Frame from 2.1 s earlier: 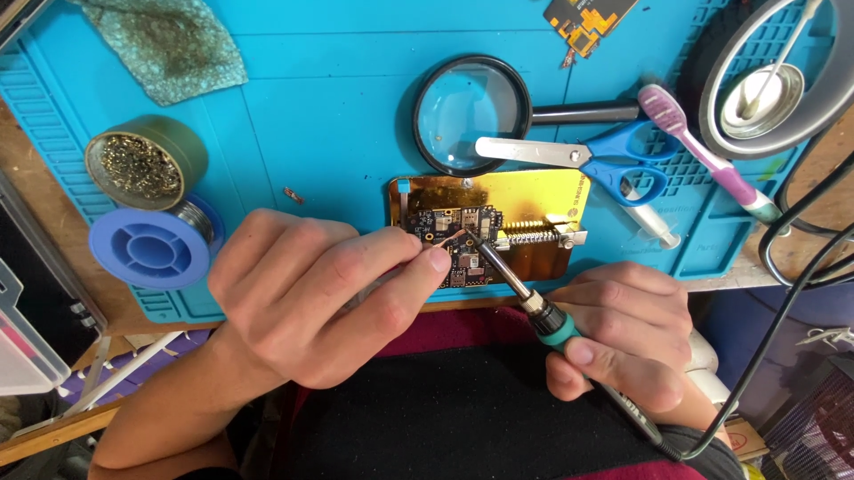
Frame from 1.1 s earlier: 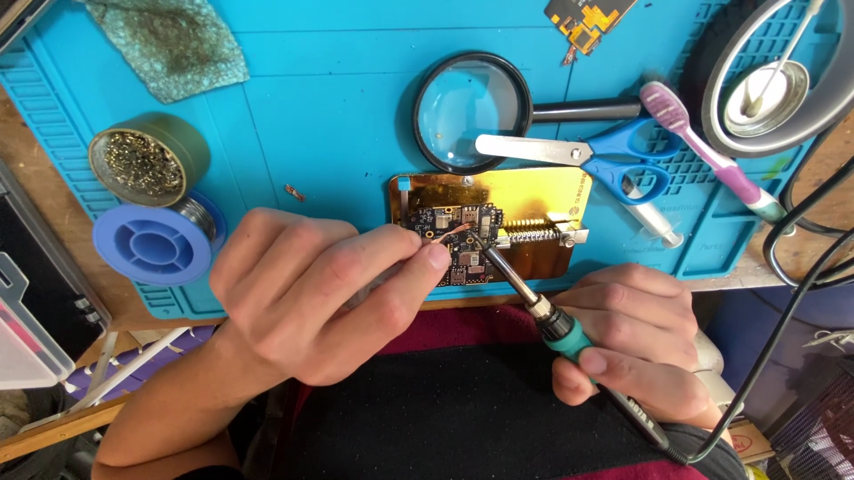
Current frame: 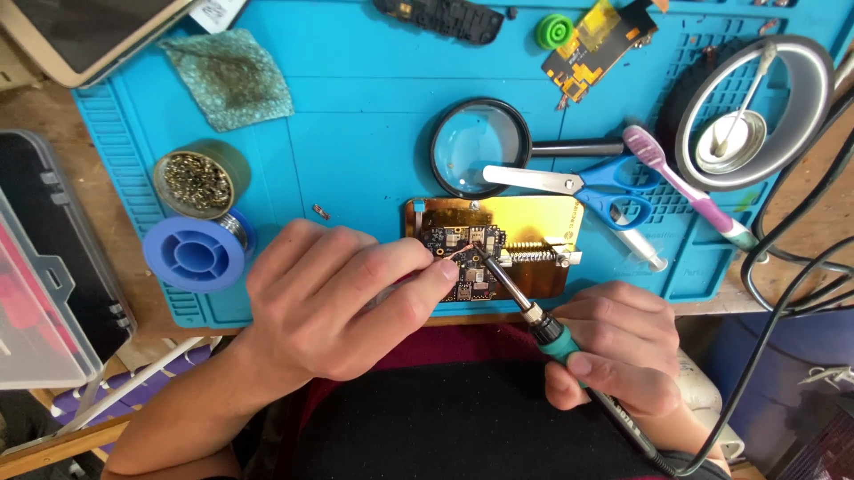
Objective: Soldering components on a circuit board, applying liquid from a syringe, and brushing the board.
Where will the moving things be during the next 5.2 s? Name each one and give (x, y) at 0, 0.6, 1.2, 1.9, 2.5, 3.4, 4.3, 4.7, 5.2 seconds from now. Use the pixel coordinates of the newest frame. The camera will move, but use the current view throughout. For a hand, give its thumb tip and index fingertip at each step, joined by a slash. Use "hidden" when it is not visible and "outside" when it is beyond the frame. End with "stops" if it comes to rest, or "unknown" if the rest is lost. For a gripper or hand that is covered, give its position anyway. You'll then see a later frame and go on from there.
soldering iron with green grip: (560, 347) (563, 347) (564, 347) (557, 347) (561, 347) (559, 347) (610, 352) (619, 366) (630, 397)
pink spool of desoldering wick: (400, 281) (403, 282) (405, 280) (400, 278) (402, 277) (398, 275) (347, 310) (365, 248) (367, 211)
left hand: (434, 261)/(445, 265) (442, 265)/(444, 268) (448, 265)/(446, 268) (439, 264)/(444, 262) (444, 263)/(448, 264) (435, 254)/(446, 261) (372, 224)/(391, 249) (400, 229)/(385, 181) (428, 247)/(410, 211)
right hand: (559, 375)/(591, 366) (564, 375)/(596, 369) (564, 374)/(598, 366) (556, 381)/(589, 366) (561, 379)/(595, 366) (555, 381)/(594, 369) (585, 373)/(642, 375) (591, 385)/(646, 398) (626, 437)/(653, 426)

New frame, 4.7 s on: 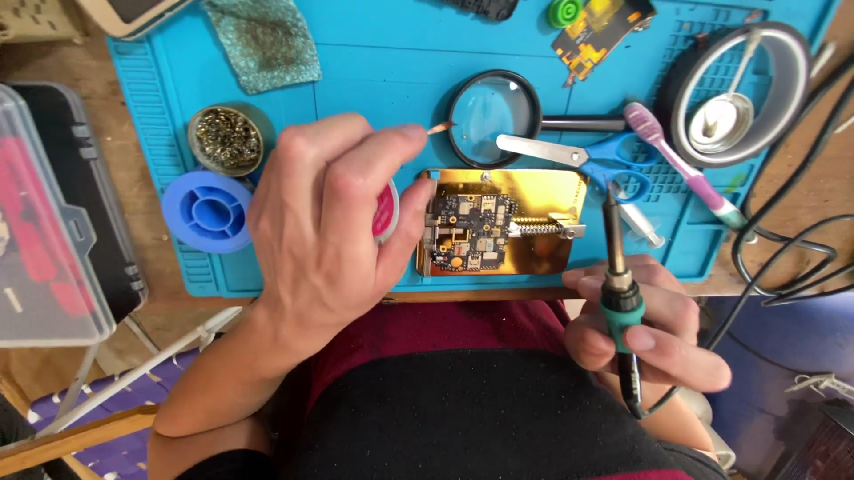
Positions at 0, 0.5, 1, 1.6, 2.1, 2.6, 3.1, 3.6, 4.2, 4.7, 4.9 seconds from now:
soldering iron with green grip: (623, 317) (635, 344) (632, 341) (627, 378) (473, 330) (459, 334) (412, 357) (436, 300) (455, 292) (458, 309) (417, 371)
pink spool of desoldering wick: (380, 211) (385, 172) (362, 172) stops
round tin of brass wool: (228, 139) (228, 139) (228, 139) (304, 204) (336, 240) (331, 240) (342, 248) (342, 235) stops
left hand: (422, 176)/(409, 130) (448, 192)/(435, 152) (188, 304)/(183, 251) (333, 233)/(272, 184) (361, 282)/(317, 212) (354, 296)/(309, 212) (370, 309)/(348, 213) (369, 287)/(334, 201) (367, 289)/(326, 200) (373, 280)/(328, 203) (358, 289)/(331, 203)
right hand: (596, 338)/(649, 344) (631, 383)/(657, 370) (598, 347)/(656, 363) (620, 408)/(644, 368) (440, 351)/(451, 307) (403, 342)/(443, 303) (353, 356)/(388, 327) (371, 330)/(385, 273) (407, 313)/(426, 265) (419, 332)/(424, 276) (376, 352)/(386, 340)

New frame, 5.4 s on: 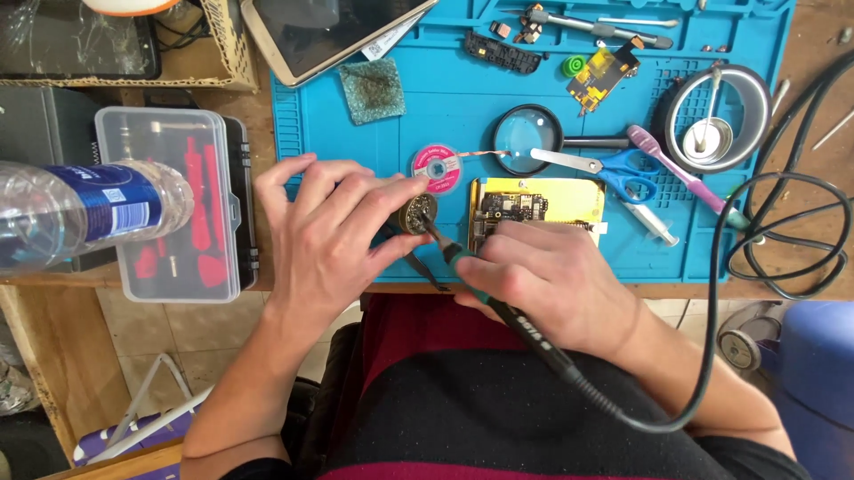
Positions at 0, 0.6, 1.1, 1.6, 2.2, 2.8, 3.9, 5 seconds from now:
soldering iron with green grip: (486, 293) (489, 280) (487, 286) (487, 289) (502, 259) (483, 276) (608, 230) (622, 294)
round tin of brass wool: (418, 213) (417, 216) (417, 216) (415, 213) (414, 211) (415, 212) (409, 205) (380, 178)
left hand: (435, 241)/(418, 179) (440, 233)/(424, 181) (437, 235)/(423, 180) (436, 231)/(419, 178) (440, 234)/(410, 179) (434, 230)/(408, 179) (429, 228)/(398, 175) (393, 186)/(365, 154)
right hand: (457, 285)/(471, 270) (446, 273)/(450, 247) (442, 273)/(445, 251) (441, 271)/(444, 252) (471, 266)/(485, 237) (433, 264)/(442, 244) (602, 244)/(602, 212) (625, 321)/(650, 305)

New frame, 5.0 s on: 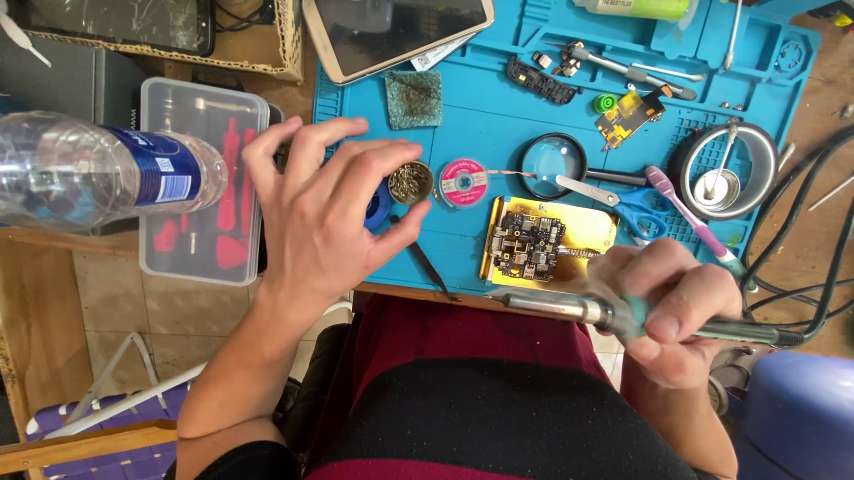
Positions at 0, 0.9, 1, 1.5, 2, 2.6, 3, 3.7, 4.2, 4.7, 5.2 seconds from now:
soldering iron with green grip: (638, 319) (694, 315) (705, 314) (703, 314) (636, 303) (630, 291) (635, 314) (665, 270) (654, 274) (650, 272) (636, 266)
round tin of brass wool: (410, 181) (422, 160) stops
stained green sponge cloth: (414, 99) (430, 104) (427, 109) (471, 174) (498, 190) (523, 183) (495, 174) stops
clear water bottle with blue cap and label: (113, 169) (113, 169) (113, 169) (113, 169) (113, 169) (113, 169) (113, 169) (109, 269) (206, 274) (89, 182) (129, 170)
left hand: (431, 189)/(408, 156) (422, 107)/(448, 56) (419, 97)/(432, 72) (464, 167)/(441, 143) (508, 213)/(479, 166) (488, 212)/(516, 165) (485, 215)/(470, 111) (349, 276)/(335, 238) (168, 272)/(188, 258) (142, 172)/(181, 129) (224, 351)/outside
right hand: (638, 344)/(666, 331) (690, 342)/(708, 324) (694, 337)/(718, 320) (691, 335)/(713, 310) (658, 334)/(650, 309) (639, 323)/(644, 299) (618, 336)/(628, 328) (660, 304)/(678, 276) (650, 307)/(677, 277) (641, 298)/(657, 279) (629, 292)/(645, 273)

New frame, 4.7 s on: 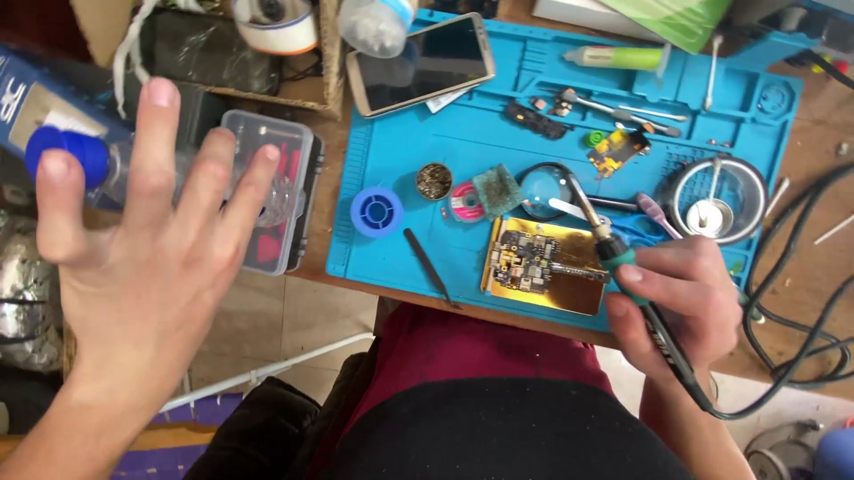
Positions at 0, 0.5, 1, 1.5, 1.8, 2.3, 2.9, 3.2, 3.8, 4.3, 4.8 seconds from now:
soldering iron with green grip: (624, 271) (611, 265) (615, 265) (641, 275) (655, 281) (663, 283) (676, 307) (673, 321) (670, 323) (659, 330) (691, 353)
stained green sponge cloth: (498, 191) (498, 191) (498, 191) (498, 191) (498, 191) (526, 198) (546, 197) (578, 215) (601, 224) (584, 230) (491, 175)
clear water bottle with blue cap and label: (180, 177) (209, 170) stops
left hand: (220, 163)/(251, 135) (258, 279)/(75, 271) (364, 280)/(227, 155) (454, 230)/(430, 126) (489, 194)/(495, 131) (501, 203)/(506, 179) (550, 194)/(509, 200) (583, 215)/(540, 223) (579, 222)/(583, 226) (599, 234)/(603, 223) (513, 188)/(494, 177)
right hand: (618, 294)/(631, 276) (607, 289)/(619, 271) (611, 289)/(624, 269) (639, 299)/(650, 280) (649, 306)/(662, 285) (663, 310)/(676, 289) (686, 338)/(694, 319) (684, 358)/(693, 335) (672, 361)/(678, 337) (653, 345)/(662, 342) (697, 390)/(702, 371)

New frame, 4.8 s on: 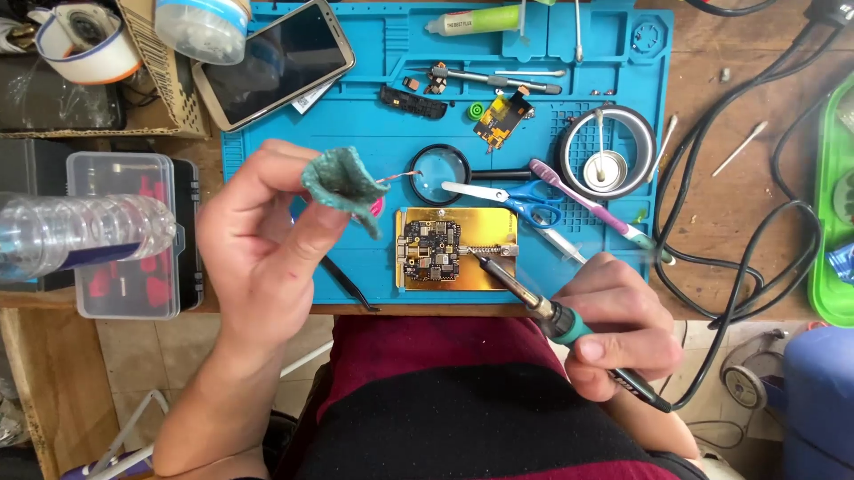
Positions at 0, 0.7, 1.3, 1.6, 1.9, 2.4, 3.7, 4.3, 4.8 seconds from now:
soldering iron with green grip: (571, 329) outside (689, 387) (643, 338) (630, 330) (642, 328) hidden hidden hidden
stained green sponge cloth: (346, 184) (423, 100) stops
left hand: (340, 205)/(332, 192) (359, 181)/(350, 173) (596, 326)/(636, 206) (646, 351)/(672, 196) (657, 357)/(684, 210) (621, 345)/(665, 214) (610, 362)/(627, 206) (682, 406)/(644, 209) (546, 461)/(571, 256)
right hand: (581, 365)/(580, 347) outside (651, 356)/(686, 383) (624, 319)/(639, 319) (615, 316)/(638, 330) (628, 319)/(637, 329) (596, 286)/(604, 283) (641, 376)/(634, 338) (569, 326)/(564, 314)

